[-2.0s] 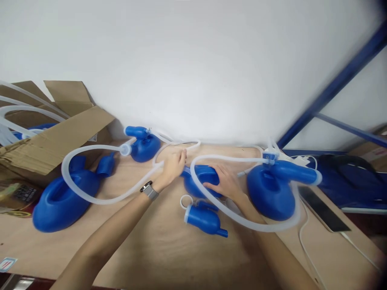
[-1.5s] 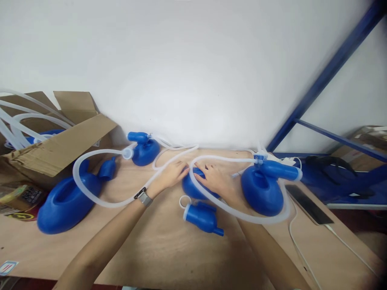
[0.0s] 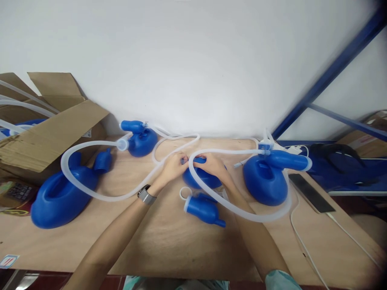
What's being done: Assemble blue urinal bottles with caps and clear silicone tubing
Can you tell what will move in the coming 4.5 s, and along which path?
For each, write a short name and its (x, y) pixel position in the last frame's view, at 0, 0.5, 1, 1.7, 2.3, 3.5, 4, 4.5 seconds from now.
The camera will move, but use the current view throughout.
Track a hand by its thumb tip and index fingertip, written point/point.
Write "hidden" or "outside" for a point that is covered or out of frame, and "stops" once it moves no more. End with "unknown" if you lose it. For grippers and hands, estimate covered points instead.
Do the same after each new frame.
blue receiver cup with handle: (203, 209) (203, 209) (203, 209) (203, 210) (169, 215) (164, 215) stops
clear silicone tube with white cap: (106, 198) (106, 198) (106, 198) (106, 198) (106, 198) (93, 197) (44, 179) (89, 166)
left hand: (189, 161)/(186, 165) (187, 160)/(181, 163) (188, 161)/(183, 160) (193, 217)/(197, 198) (158, 223)/(161, 203) (99, 199)/(102, 196) (31, 187)/(48, 186) (90, 172)/(96, 175)
right hand: (191, 161)/(194, 158) (190, 161)/(194, 159) (189, 160)/(194, 159) (221, 201)/(217, 192) (197, 210)/(191, 188) (206, 160)/(215, 140) unknown

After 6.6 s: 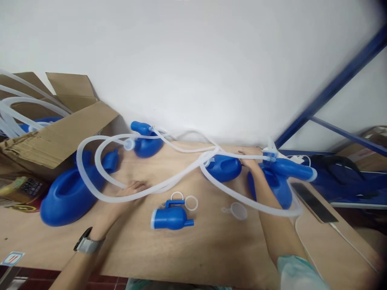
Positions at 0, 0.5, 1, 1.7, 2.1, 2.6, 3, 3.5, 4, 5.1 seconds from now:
blue receiver cup with handle: (171, 217) (172, 217) (179, 206) (165, 205) (170, 205) (168, 199) (163, 197) (164, 192) (169, 182) (176, 180)
clear silicone tube with white cap: (100, 165) (119, 164) (137, 163) (168, 141) (168, 142) (173, 143) (175, 144) (176, 144) (179, 146) (184, 144)
left hand: (142, 191)/(149, 186) (162, 214)/(168, 193) (172, 213)/(181, 197) (161, 213)/(165, 192) (170, 211)/(162, 185) (172, 211)/(177, 183) (166, 207)/(174, 182) (166, 202)/(179, 185) (165, 191)/(183, 185) (185, 192)/(175, 167)

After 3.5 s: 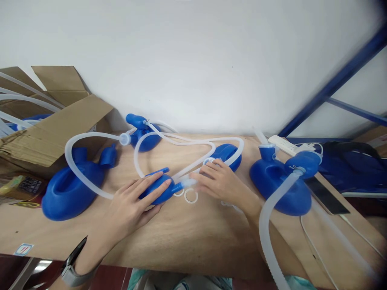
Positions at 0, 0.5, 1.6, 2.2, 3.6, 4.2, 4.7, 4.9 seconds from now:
blue receiver cup with handle: (157, 188) (161, 178) (168, 176) (176, 174) (165, 167) (172, 175) (174, 173) (174, 170)
clear silicone tube with white cap: (175, 137) (178, 138) (183, 136) (186, 139) (188, 138) (192, 140) (197, 141) (197, 141)
left hand: (160, 199)/(172, 181) (156, 188)/(176, 181) (179, 188)/(168, 162) (182, 183)/(178, 159) (177, 181)/(166, 153) (178, 186)/(172, 161) (176, 187)/(178, 159) (176, 184)/(182, 160)
right hand: (195, 182)/(189, 175) (194, 183)/(191, 179) (197, 183)/(195, 177) (201, 182)/(200, 180) (206, 176)/(201, 168) (207, 179)/(204, 171) (209, 185)/(204, 179) (205, 180)/(202, 175)

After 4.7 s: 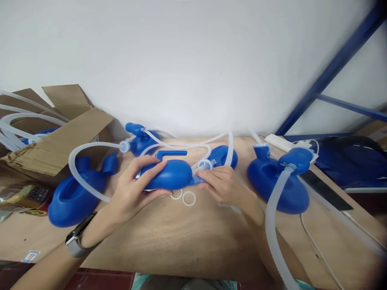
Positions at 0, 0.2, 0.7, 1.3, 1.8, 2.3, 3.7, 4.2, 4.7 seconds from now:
blue urinal bottle: (221, 157) (221, 157) (221, 157) (221, 157) (221, 157) (221, 157) (223, 160) (233, 149) (235, 142)
blue receiver cup with handle: (167, 175) (168, 173) (154, 160) (157, 163) (162, 164) (164, 164) hidden hidden hidden
clear silicone tube with white cap: (193, 145) (194, 144) (209, 140) (213, 139) (215, 139) (217, 140) hidden (145, 167) (132, 181)
left hand: (168, 187)/(166, 161) (168, 185)/(170, 161) (162, 172)/(146, 149) (162, 173)/(151, 152) (164, 174)/(161, 156) (166, 174)/(162, 155) unknown
right hand: (197, 183)/(195, 179) (195, 180)/(194, 176) (209, 155)/(197, 158) (201, 160)/(193, 171) (187, 172)/(185, 183) (187, 170)/(186, 183) (217, 155)/(220, 147) (240, 137)/(245, 137) (237, 139)/(245, 127)

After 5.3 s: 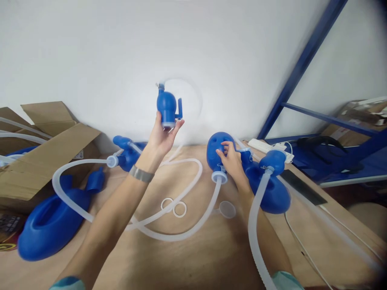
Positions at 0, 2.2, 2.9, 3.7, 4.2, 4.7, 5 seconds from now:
blue urinal bottle: (220, 151) (224, 144) stops
blue receiver cup with handle: (167, 106) (230, 128) stops
clear silicone tube with white cap: (145, 231) (149, 173) stops
blue urinal bottle: (53, 223) (53, 223) (53, 223) (109, 238) (149, 248) (156, 239) (153, 236)
white plastic ring: (180, 209) (180, 209) (188, 217) (195, 219) (187, 218) (195, 225) (192, 222)
left hand: (158, 108)/(171, 112) (181, 219)/(181, 202) (131, 224)/(138, 215) unknown
right hand: (217, 150)/(220, 144) (227, 140)/(229, 138) (189, 224)/(187, 226) (196, 205)/(197, 217) (180, 214)/(172, 205) (174, 241)/(170, 209) (175, 248)/(172, 200)

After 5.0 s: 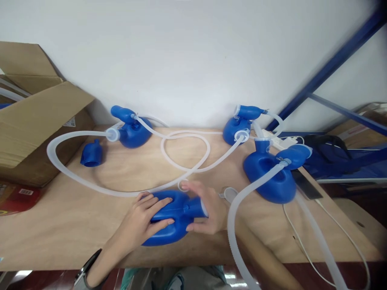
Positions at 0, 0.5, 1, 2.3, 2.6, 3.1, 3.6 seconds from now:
blue urinal bottle: (163, 217) (160, 216) (157, 219) (112, 224) stops
blue receiver cup with handle: (91, 154) (91, 154) (91, 154) hidden (127, 176) (169, 186) (169, 186)
white plastic ring: (204, 208) (201, 206) (198, 204) (166, 198) (166, 198) hidden hidden
white plastic ring: (184, 185) (184, 185) (184, 185) (199, 207) (186, 192) (201, 193) (201, 191)
left hand: (171, 218)/(172, 199) (166, 226)/(169, 207) (170, 219)/(166, 203) unknown
right hand: (186, 231)/(185, 184) (188, 262)/(174, 241) (178, 218)/(175, 180) (202, 220)/(196, 192) (186, 206)/(181, 179) (198, 207)/(200, 176) (197, 204)/(197, 173)

